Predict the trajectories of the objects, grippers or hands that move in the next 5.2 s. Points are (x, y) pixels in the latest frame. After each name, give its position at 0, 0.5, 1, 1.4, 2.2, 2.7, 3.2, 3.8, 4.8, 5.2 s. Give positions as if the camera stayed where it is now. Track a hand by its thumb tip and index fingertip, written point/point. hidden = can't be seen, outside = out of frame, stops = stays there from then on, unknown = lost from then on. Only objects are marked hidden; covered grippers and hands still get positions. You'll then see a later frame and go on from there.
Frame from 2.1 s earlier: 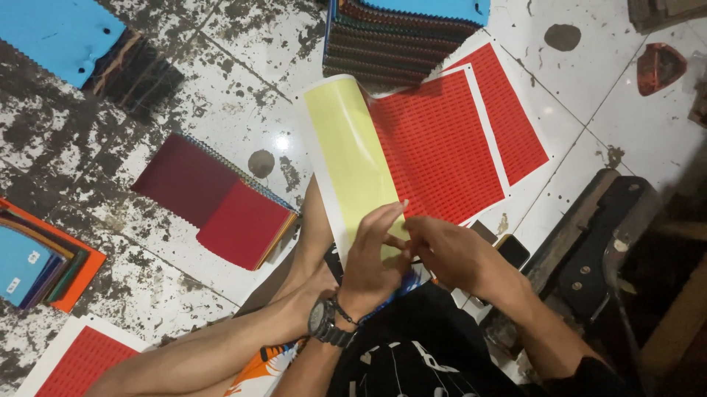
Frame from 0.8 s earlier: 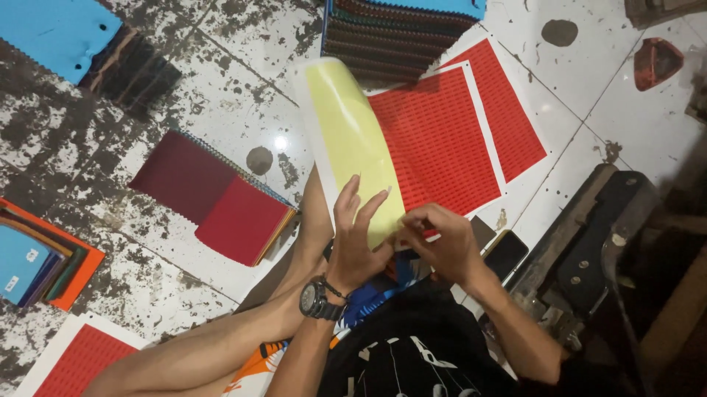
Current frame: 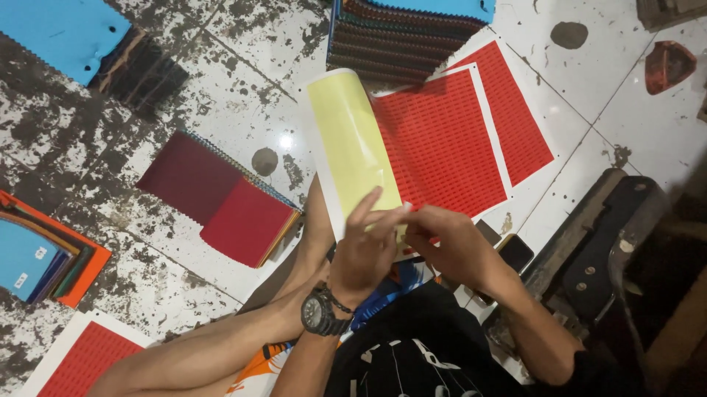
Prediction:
small red sticker: hidden (340, 187) (340, 185) (341, 186) (344, 188) (344, 188) (347, 191) (355, 190) hidden hidden
left hand: (391, 224)/(408, 205) (370, 226)/(336, 190) (366, 227)/(339, 189) (366, 226)/(338, 192) (368, 227)/(342, 192) (366, 226)/(342, 192) (365, 227)/(344, 193) (380, 233)/(352, 192) (396, 240)/(392, 203) (392, 237)/(391, 198)
right hand: (411, 237)/(402, 234) (417, 231)/(407, 210) (406, 238)/(404, 210) (405, 234)/(403, 205) (402, 239)/(395, 219) (406, 235)/(394, 219) (400, 241)/(394, 225) (398, 234)/(400, 236) (399, 253)/(411, 241) (405, 257)/(407, 253)

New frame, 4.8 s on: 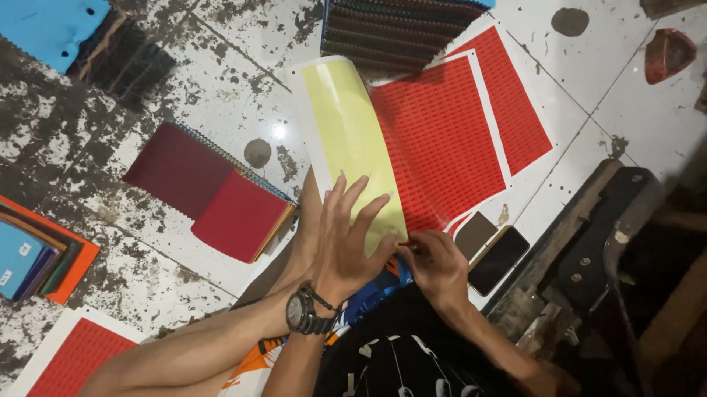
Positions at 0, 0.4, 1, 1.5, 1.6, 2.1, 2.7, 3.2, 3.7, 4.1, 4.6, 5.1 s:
fabric swatch book with red and maroon pages: (209, 193) (209, 193) (209, 193) (209, 193) (209, 193) (209, 193) (209, 193) (209, 193) (209, 193) (209, 193) (223, 192) (227, 191)
small red sticker: hidden hidden (394, 251) hidden hidden hidden hidden (133, 196) (144, 192) (142, 176) (153, 168) hidden
small red sticker: hidden hidden (340, 174) (306, 179) (302, 178) (251, 185) (162, 191) (92, 181) (103, 186) hidden hidden hidden
left hand: (393, 233)/(389, 195) (388, 229)/(387, 190) (371, 217)/(354, 187) (327, 213)/(309, 185) (320, 213)/(305, 184) (268, 208)/(252, 186) (201, 213)/(173, 195) (96, 209)/(138, 189) (113, 205)/(145, 187) (151, 210)/(143, 192) (147, 208)/(148, 179) (153, 201)/(144, 177)
right hand: (395, 246)/(407, 233) (401, 249)/(403, 246) (390, 254)/(399, 241) (358, 248)/(363, 234) (352, 251)/(356, 237) (272, 260)/(256, 263) (212, 244)/(186, 235) (141, 187)/(137, 182) (156, 188)/(155, 188) (150, 171)/(156, 174) (158, 165)/(167, 164) (165, 154)/(154, 149)

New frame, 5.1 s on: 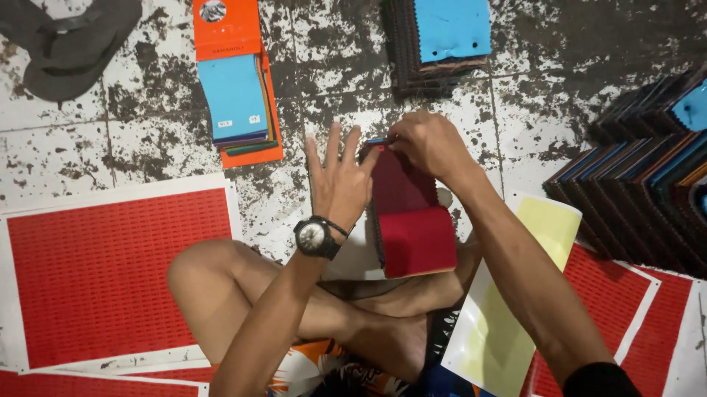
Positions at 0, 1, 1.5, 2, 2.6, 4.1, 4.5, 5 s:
left hand: (364, 171)/(376, 152) (358, 167)/(363, 130) (342, 157)/(364, 149) (361, 163)/(373, 157) (334, 165)/(353, 145) (352, 164)/(373, 153) (359, 165)/(375, 152) (343, 156)/(337, 122)
right hand: (394, 147)/(393, 138) (387, 156)/(383, 155) (390, 152)/(390, 153) (395, 144)/(391, 128) (389, 163)/(393, 152) (389, 152)/(388, 152) (397, 142)/(394, 130) (403, 190)/(401, 180)

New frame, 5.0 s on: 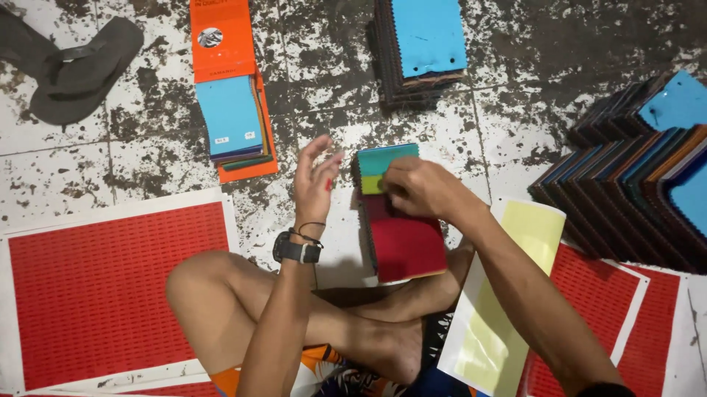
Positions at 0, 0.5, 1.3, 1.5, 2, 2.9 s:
left hand: (333, 167)/(327, 136) (342, 165)/(341, 137) (343, 164)/(344, 140) (334, 173)/(350, 164) (349, 175)/(364, 163) (333, 174)/(328, 147)
right hand: (392, 198)/(390, 189) (377, 173)/(374, 168) (380, 168)/(378, 171) (373, 165)/(372, 167) (374, 162)/(377, 165) (385, 167)/(384, 167)

